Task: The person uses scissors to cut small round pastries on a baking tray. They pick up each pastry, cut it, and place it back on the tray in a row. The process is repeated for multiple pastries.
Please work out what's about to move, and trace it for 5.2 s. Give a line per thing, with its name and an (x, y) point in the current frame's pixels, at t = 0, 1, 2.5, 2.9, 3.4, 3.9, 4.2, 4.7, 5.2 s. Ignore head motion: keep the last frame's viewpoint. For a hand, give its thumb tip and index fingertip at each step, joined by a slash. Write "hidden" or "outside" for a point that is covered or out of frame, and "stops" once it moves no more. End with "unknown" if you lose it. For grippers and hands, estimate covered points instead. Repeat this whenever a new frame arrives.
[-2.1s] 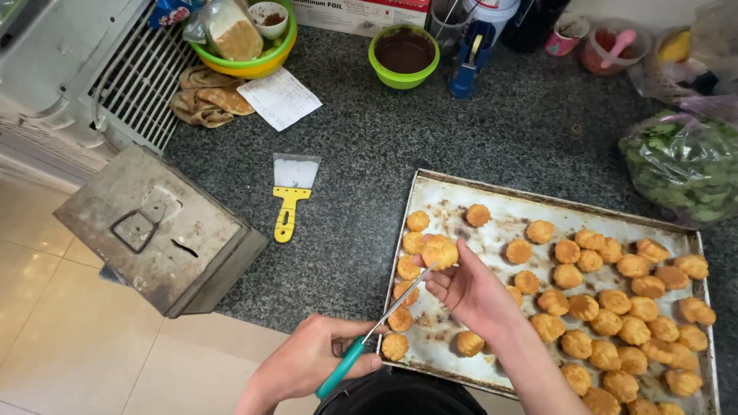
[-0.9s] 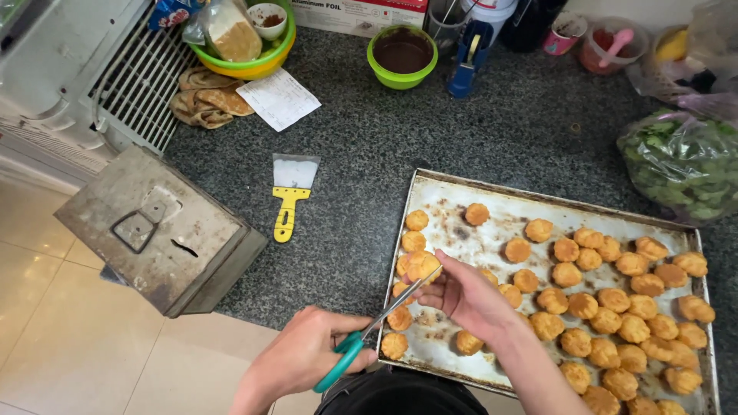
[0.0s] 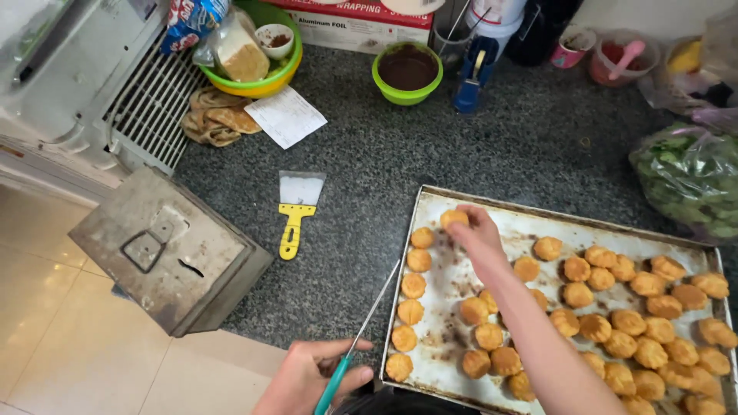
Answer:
teal-handled scissors: (351, 352) (364, 348) (376, 362) (384, 356) (382, 357) (381, 360) (375, 365) (360, 361) (361, 365)
small round golden pastry: (454, 220) (426, 216) stops
small round golden pastry: hidden (486, 228) (456, 277) (441, 294) (439, 293) (438, 294) (442, 292) (464, 215) (442, 204)
left hand: (369, 369)/(374, 353) (382, 368)/(386, 348) (388, 389)/(397, 360) (393, 384)/(402, 361) (389, 386)/(399, 361) (390, 391)/(391, 379) (392, 395)/(400, 367) (380, 383)/(381, 362) (379, 385)/(383, 364)
right hand: (451, 226)/(456, 208) (473, 227)/(484, 218) (470, 268)/(446, 257) (450, 283)/(427, 273) (449, 280)/(427, 270) (448, 280)/(425, 275) (449, 281)/(430, 273) (460, 215)/(469, 208) (476, 211)/(479, 205)

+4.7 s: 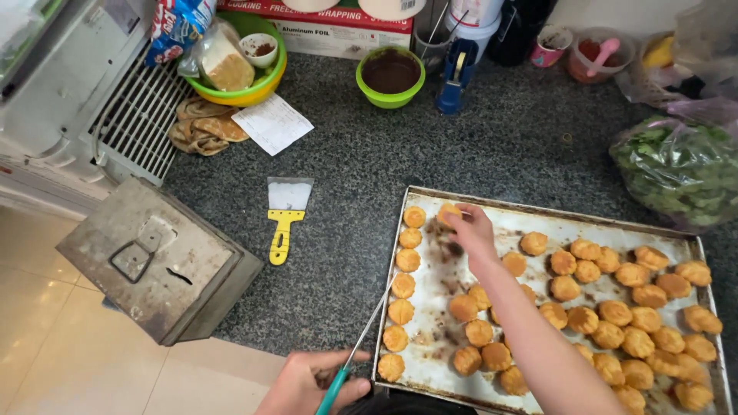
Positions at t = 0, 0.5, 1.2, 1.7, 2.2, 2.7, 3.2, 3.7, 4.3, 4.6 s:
teal-handled scissors: (348, 362) (350, 366) (394, 381) (384, 389) (360, 412) (353, 406) (364, 406) (353, 407) stops
small round golden pastry: (450, 214) (429, 204) stops
small round golden pastry: (462, 308) (462, 308) (461, 307) (468, 311) (435, 335) (428, 341) (425, 353) (414, 353) (411, 381) (409, 389)
left hand: (368, 382)/(370, 362) (368, 384)/(372, 365) (416, 403)/(414, 373) outside/(406, 388) outside/(383, 414) outside/(367, 403) outside/(378, 413) outside outside outside/(373, 414)
right hand: (446, 214)/(455, 208) (463, 210)/(466, 204) (456, 315)/(464, 296) (483, 298)/(460, 281) (455, 319)/(432, 301) (451, 318)/(426, 300) (445, 325)/(415, 319) (432, 328)/(415, 312) (406, 389)/(419, 355) (443, 368)/(464, 344)

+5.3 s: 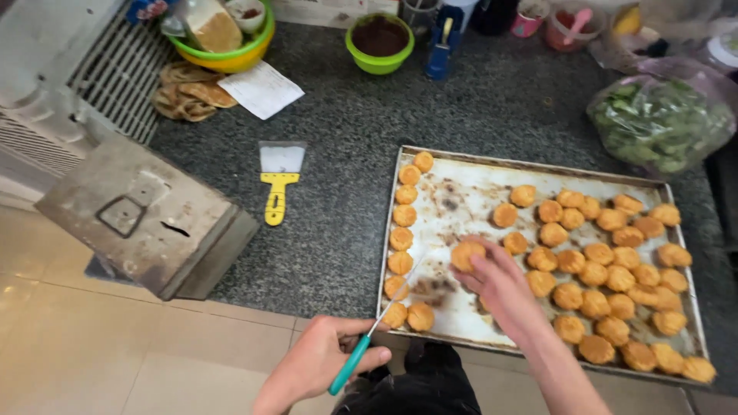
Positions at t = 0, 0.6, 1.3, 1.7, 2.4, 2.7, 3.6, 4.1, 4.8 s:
teal-handled scissors: (370, 333) (378, 344) (375, 348) (374, 343) (374, 347) (368, 345) (367, 340) stops
small round golden pastry: (467, 256) (448, 260) (448, 268) (434, 276) (431, 283) (434, 281) (435, 287) (422, 289) (422, 289)
small round golden pastry: (477, 277) (477, 277) (477, 277) (477, 277) (477, 277) (477, 277) (477, 277) (473, 281) (482, 262)
left hand: (388, 354)/(390, 338) (395, 369)/(401, 340) (391, 375)/(400, 347) (387, 367)/(387, 340) (388, 375)/(391, 351) (386, 369)/(392, 345) (388, 362)/(390, 342) stops
right hand: (473, 256)/(463, 240) (469, 252)/(440, 241) (465, 258)/(440, 247) (452, 269)/(432, 256) (443, 271)/(422, 263) (446, 270)/(428, 259) (429, 287)/(442, 272) (456, 279)/(458, 268) (480, 265)/(480, 249)

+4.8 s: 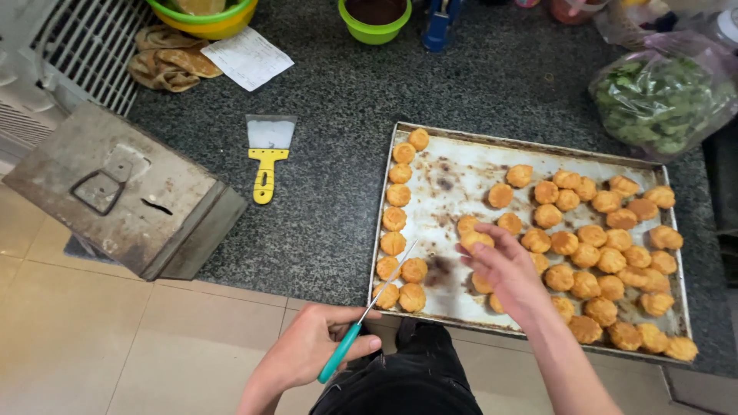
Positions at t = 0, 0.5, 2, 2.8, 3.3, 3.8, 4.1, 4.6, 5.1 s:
teal-handled scissors: (361, 320) (373, 330) (371, 335) (358, 319) (367, 316) (369, 318) (371, 321) (361, 324) (367, 317)
small round golden pastry: (476, 243) (452, 249) (434, 264) (420, 242) stops
small round golden pastry: (468, 226) (468, 226) (468, 226) (468, 226) (470, 227) (460, 231) (448, 241) (443, 243) (425, 251)
left hand: (379, 344)/(383, 325) (389, 356)/(399, 329) (388, 361)/(393, 339) (377, 340)/(380, 323) (384, 339)/(386, 320) (385, 343)/(391, 320) (385, 349)/(395, 323) (376, 349)/(383, 326) (380, 342)/(380, 319)
right hand: (475, 246)/(475, 230) (475, 235)/(440, 232) (442, 252)/(419, 246) (414, 249)/(426, 226) (459, 238)/(474, 214) (467, 239)/(452, 215) (466, 239)/(438, 223) (460, 233)/(432, 224) (440, 242)/(417, 241)

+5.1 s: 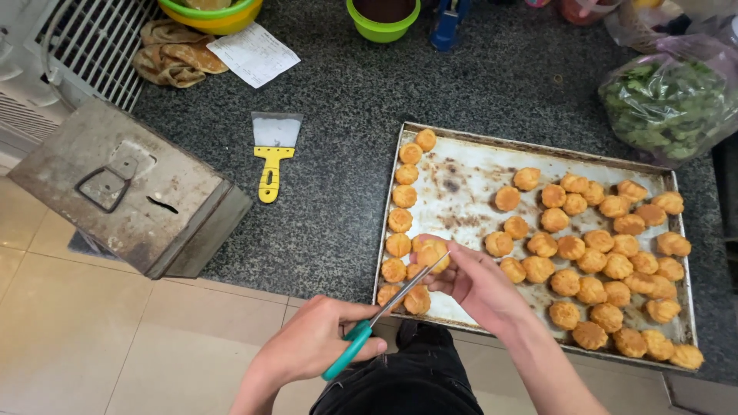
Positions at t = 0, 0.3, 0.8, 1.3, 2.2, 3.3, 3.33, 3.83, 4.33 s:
teal-handled scissors: (372, 320) (373, 320) (365, 318) (364, 324) (371, 316) (381, 330) (382, 330) (389, 329) (394, 328)
small round golden pastry: (432, 256) (432, 257) (437, 251) (428, 220) stops
small round golden pastry: (507, 198) (507, 198) (507, 198) (507, 198) (483, 203) (462, 248) (463, 249) (471, 257) (471, 267)
left hand: (385, 346)/(385, 322) (382, 349)/(388, 327) (384, 344)/(394, 320) (385, 347)/(387, 325) (389, 338)/(392, 323) (396, 357)/(399, 328) (396, 357)/(399, 329) (401, 356)/(405, 343) (405, 355)/(408, 338)
right hand: (447, 246)/(423, 244) (448, 246)/(417, 241) (446, 244)/(428, 229) (422, 226)/(429, 209) (484, 200)/(475, 189) (471, 240)/(445, 227) (471, 240)/(446, 227) (467, 252)/(445, 238) (463, 252)/(430, 251)

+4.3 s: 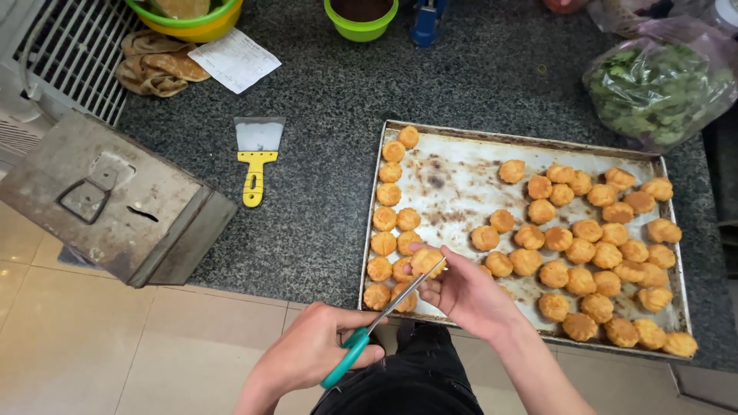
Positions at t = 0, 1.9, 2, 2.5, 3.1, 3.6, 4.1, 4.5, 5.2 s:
teal-handled scissors: (370, 327) (535, 394) (457, 326) (400, 269) (394, 285) (398, 279) (416, 288) (424, 295) (422, 299)
small round golden pastry: (428, 263) outside (696, 379) (540, 212) (447, 206) stops
small round golden pastry: (502, 221) (502, 221) (502, 221) (502, 221) (502, 221) (537, 233) (515, 200) (506, 204) (510, 209)
left hand: (380, 354)/(385, 336) (516, 341)/(500, 322) (464, 364)/(470, 337) (418, 291)/(419, 273) (414, 299)/(409, 283) (419, 294)/(409, 273) (439, 313)/(441, 294) (447, 322)/(447, 296) (445, 325)/(441, 298)
right hand: (440, 248)/(408, 249) (623, 391)/(647, 382) (649, 365)/(668, 353) (520, 217)/(537, 201) (505, 207)/(514, 193) (524, 232)/(534, 222) (524, 204)/(505, 192) (516, 203)/(485, 190) (524, 203)/(488, 194)

